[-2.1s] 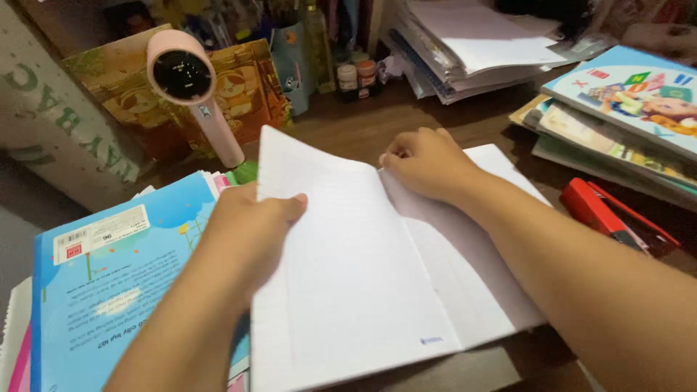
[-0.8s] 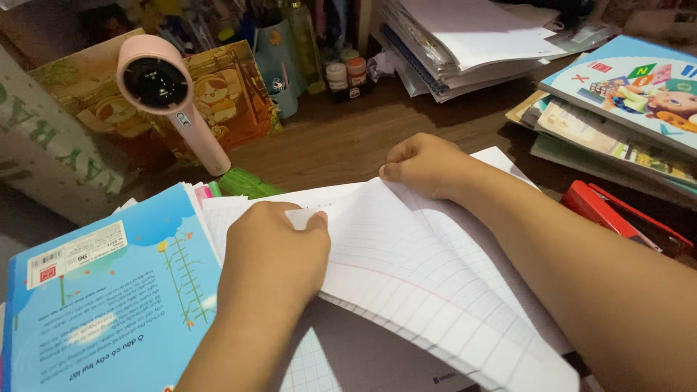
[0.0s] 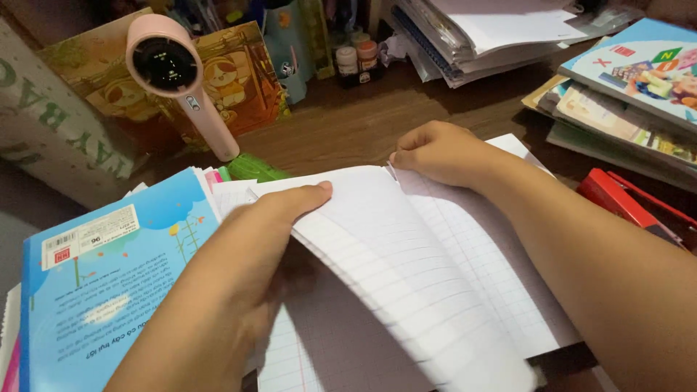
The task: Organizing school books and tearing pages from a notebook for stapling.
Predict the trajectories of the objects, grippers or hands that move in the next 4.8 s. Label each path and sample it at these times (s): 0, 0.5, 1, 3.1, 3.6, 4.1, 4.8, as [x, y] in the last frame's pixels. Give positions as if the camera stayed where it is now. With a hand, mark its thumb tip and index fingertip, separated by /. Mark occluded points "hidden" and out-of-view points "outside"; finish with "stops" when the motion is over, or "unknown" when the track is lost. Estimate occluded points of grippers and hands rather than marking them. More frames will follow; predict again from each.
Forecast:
open grid-paper notebook: [419, 267] [412, 266] [414, 267] [395, 253] [398, 246] [391, 272] [383, 210]
left hand: [316, 181]/[315, 203] [319, 229]/[315, 239] [309, 274]/[302, 264] unknown
right hand: [393, 161]/[399, 173] [392, 158]/[395, 163] [388, 159]/[393, 160] [391, 148]/[399, 150] [390, 147]/[394, 146] [389, 151]/[399, 154] [410, 204]/[396, 176]

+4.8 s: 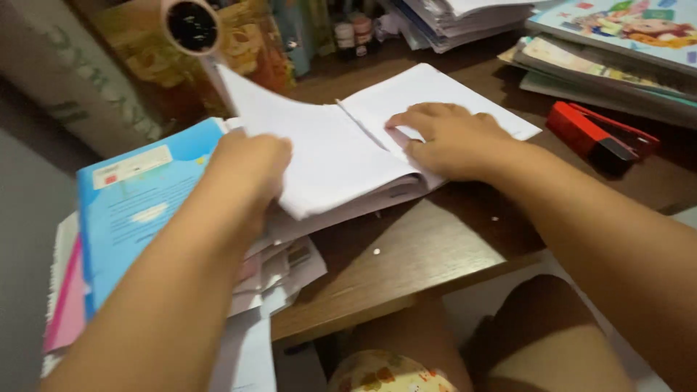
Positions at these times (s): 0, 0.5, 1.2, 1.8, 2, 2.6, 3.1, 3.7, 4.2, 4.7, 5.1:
open grid-paper notebook: [376, 147] [382, 140] [397, 150] [384, 147] [380, 149] [382, 149] [382, 150] [377, 152] [379, 153] [370, 158] [396, 139]
left hand: [287, 147]/[281, 160] [299, 140]/[279, 141] [342, 199]/[353, 240] [333, 175]/[342, 185] [333, 196]/[343, 211] [354, 222]/[353, 259] [361, 228]/[370, 257] [358, 234]/[367, 258] [360, 241]/[368, 272] [317, 185]/[348, 205] [368, 48]/[380, 98]
right hand: [400, 143]/[389, 123] [388, 131]/[383, 104] [402, 126]/[399, 97] [388, 153]/[377, 115] [386, 151]/[378, 113] [386, 149]/[378, 111] [383, 148]/[376, 112] [386, 145]/[375, 111] [391, 147]/[376, 117] [394, 106]/[384, 96] [411, 173]/[396, 136]

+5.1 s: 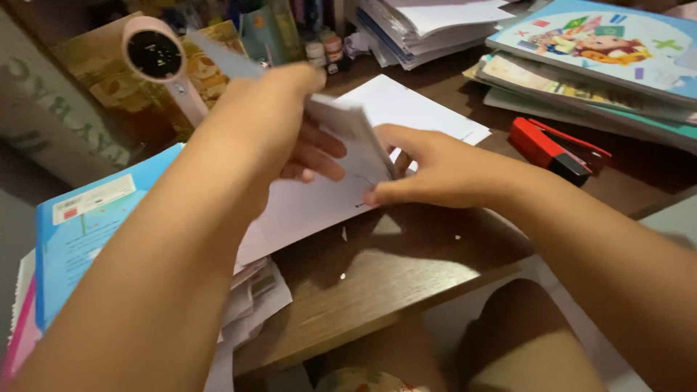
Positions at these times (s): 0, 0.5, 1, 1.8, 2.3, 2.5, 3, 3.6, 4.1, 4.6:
open grid-paper notebook: [354, 158] [348, 148] [342, 148] [344, 168] [358, 153] [356, 153] [352, 171] [351, 176] [334, 172] [345, 160]
left hand: [315, 74]/[334, 120] [339, 167]/[340, 153] [336, 172]/[333, 153] [257, 158]/[253, 157] [279, 141]/[270, 150] [272, 155]/[253, 161] [305, 231]/[290, 236] [308, 267]/[298, 253] [287, 265]/[283, 260] [238, 132]/[248, 130]
right hand: [373, 190]/[358, 153] [409, 131]/[403, 149] [399, 134]/[402, 145] [353, 161]/[331, 139] [365, 152]/[357, 138] [366, 151]/[356, 130] [369, 159]/[356, 131] [363, 152]/[364, 119] [359, 152]/[348, 124] [349, 170]/[353, 141]

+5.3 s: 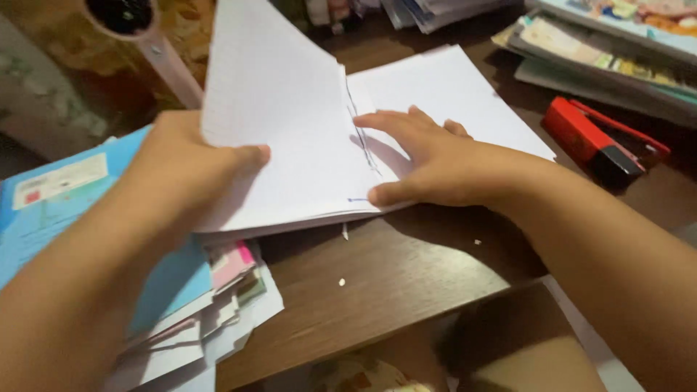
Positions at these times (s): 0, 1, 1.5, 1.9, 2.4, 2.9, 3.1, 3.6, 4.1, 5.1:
left hand: [265, 153]/[251, 145] [270, 151]/[250, 141] [268, 157]/[248, 149] [258, 145]/[262, 144] [252, 140]/[272, 143] [258, 151]/[271, 148] [261, 148]/[254, 144] [205, 80]/[266, 110] [252, 123]/[256, 140] [245, 153]/[227, 155]
right hand: [374, 205]/[361, 123] [369, 196]/[367, 107] [394, 215]/[379, 125] [419, 217]/[397, 169] [416, 188]/[400, 162] [423, 166]/[418, 157] [418, 169]/[414, 163] [381, 149]/[382, 149] [510, 85]/[539, 54] [402, 145]/[383, 111]

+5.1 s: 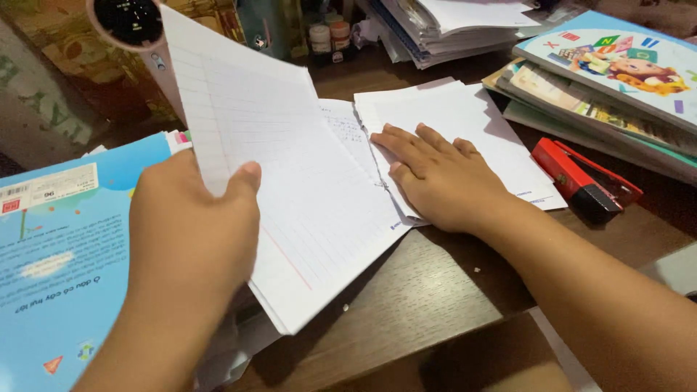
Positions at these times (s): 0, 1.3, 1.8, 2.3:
open grid-paper notebook: [376, 169] [372, 181] [374, 178] [383, 187]
left hand: [250, 170]/[229, 170] [246, 199]/[243, 195] [262, 139]/[251, 149] [394, 107]/[404, 108]
right hand: [398, 170]/[380, 136] [394, 172]/[373, 140] [386, 189]/[373, 182] [466, 45]/[449, 82]

